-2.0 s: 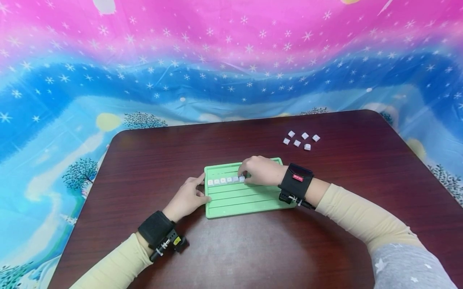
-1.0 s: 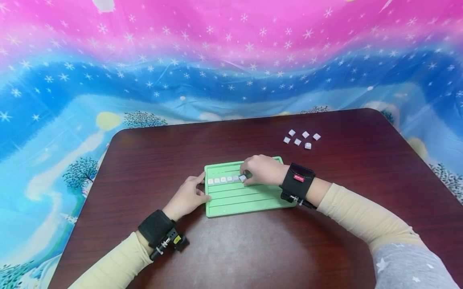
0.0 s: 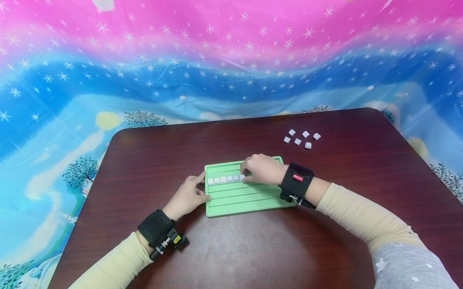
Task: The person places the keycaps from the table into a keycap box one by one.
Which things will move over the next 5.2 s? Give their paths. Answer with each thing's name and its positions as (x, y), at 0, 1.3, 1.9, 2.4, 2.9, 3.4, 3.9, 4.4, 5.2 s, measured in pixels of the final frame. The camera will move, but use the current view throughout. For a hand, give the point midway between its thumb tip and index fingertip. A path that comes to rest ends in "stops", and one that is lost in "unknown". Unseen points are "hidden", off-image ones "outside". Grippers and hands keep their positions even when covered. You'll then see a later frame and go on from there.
white keycap: (308, 145) (308, 145) (308, 145) (308, 145) (308, 145) (310, 146) (310, 146) (305, 154) (297, 160)
right hand: (245, 181) (244, 180) (250, 166) (289, 130) (314, 140) (311, 145) (312, 147) (307, 153) (299, 160)

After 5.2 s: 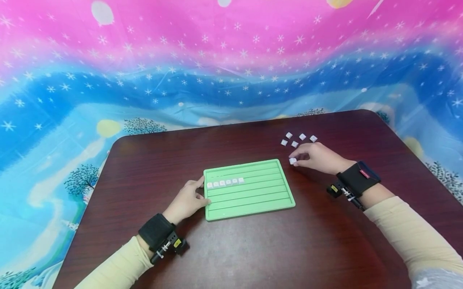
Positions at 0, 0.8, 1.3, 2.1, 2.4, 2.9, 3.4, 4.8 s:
white keycap: (293, 161) (277, 168) (269, 170) (258, 173) (256, 173) (250, 176) (249, 179) (246, 179)
right hand: (295, 162) (280, 171) (271, 173) (260, 176) (259, 177) (252, 179) (250, 181) (247, 182)

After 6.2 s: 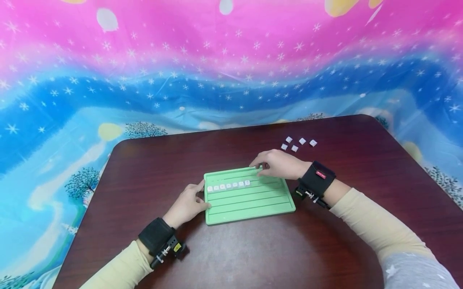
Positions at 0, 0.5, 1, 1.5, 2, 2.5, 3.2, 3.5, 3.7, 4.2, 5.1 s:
white keycap: (294, 149) (294, 149) (294, 149) (294, 148) (294, 148) (296, 150) (293, 150) (290, 152) (288, 153) (284, 156) (272, 166)
right hand: (257, 173) (277, 152) (295, 147) (295, 148) (295, 149) (297, 149) (295, 151) (293, 153) (290, 154) (286, 158) (273, 170)

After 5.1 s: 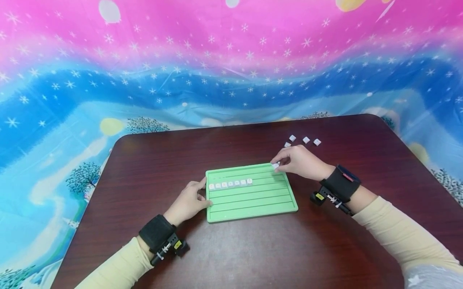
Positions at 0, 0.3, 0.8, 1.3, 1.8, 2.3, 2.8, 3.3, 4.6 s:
white keycap: (276, 165) (271, 170) (265, 173) (260, 177) (258, 181) stops
right hand: (277, 169) (273, 172) (268, 176) (262, 180) (260, 184) stops

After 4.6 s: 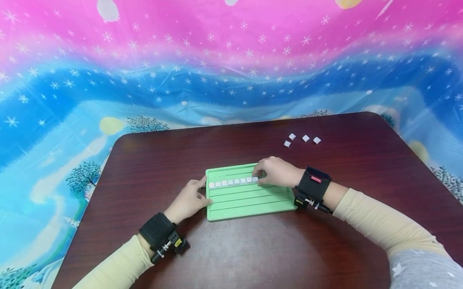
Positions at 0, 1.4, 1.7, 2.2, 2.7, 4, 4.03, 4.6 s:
white keycap: (317, 140) (317, 140) (317, 140) (315, 139) (316, 139) (309, 147) (308, 147) (299, 151)
right hand: (257, 182) (315, 128) (319, 134) (318, 139) (318, 140) (310, 148) (309, 148) (301, 154)

